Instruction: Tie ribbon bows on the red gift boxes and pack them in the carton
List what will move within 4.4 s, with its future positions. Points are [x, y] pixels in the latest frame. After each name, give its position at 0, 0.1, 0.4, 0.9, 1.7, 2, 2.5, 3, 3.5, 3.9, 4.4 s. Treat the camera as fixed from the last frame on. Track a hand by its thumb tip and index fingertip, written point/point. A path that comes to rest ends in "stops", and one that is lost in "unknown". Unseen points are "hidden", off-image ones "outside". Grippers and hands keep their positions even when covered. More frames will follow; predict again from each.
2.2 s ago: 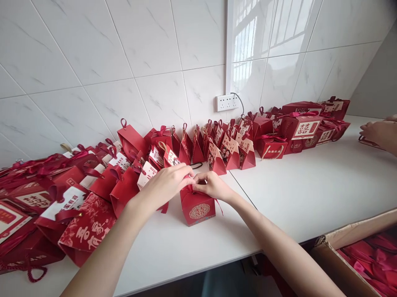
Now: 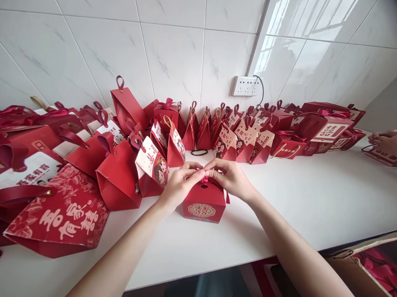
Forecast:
red gift box with gold emblem and ribbon bow: [203, 200] [204, 200] [203, 201] [203, 204] [174, 258] [175, 277] [172, 281] [171, 283] [172, 283] [172, 271] [153, 264]
left hand: [204, 170]/[206, 183] [204, 171]/[207, 183] [203, 169]/[206, 182] [201, 175]/[205, 186] [147, 246]/[147, 262] [146, 261]/[144, 287] [150, 260]/[144, 286] [138, 269]/[144, 280] [137, 271]/[145, 281] [168, 285]/[146, 235] [90, 266]/[106, 240]
right hand: [203, 170]/[203, 176] [204, 171]/[204, 174] [215, 175]/[210, 183] [202, 186]/[202, 188] [210, 243]/[188, 243] [215, 261]/[204, 252] [182, 245]/[202, 258] [196, 254]/[202, 270] [201, 255]/[207, 273] [232, 242]/[211, 242] [227, 282]/outside

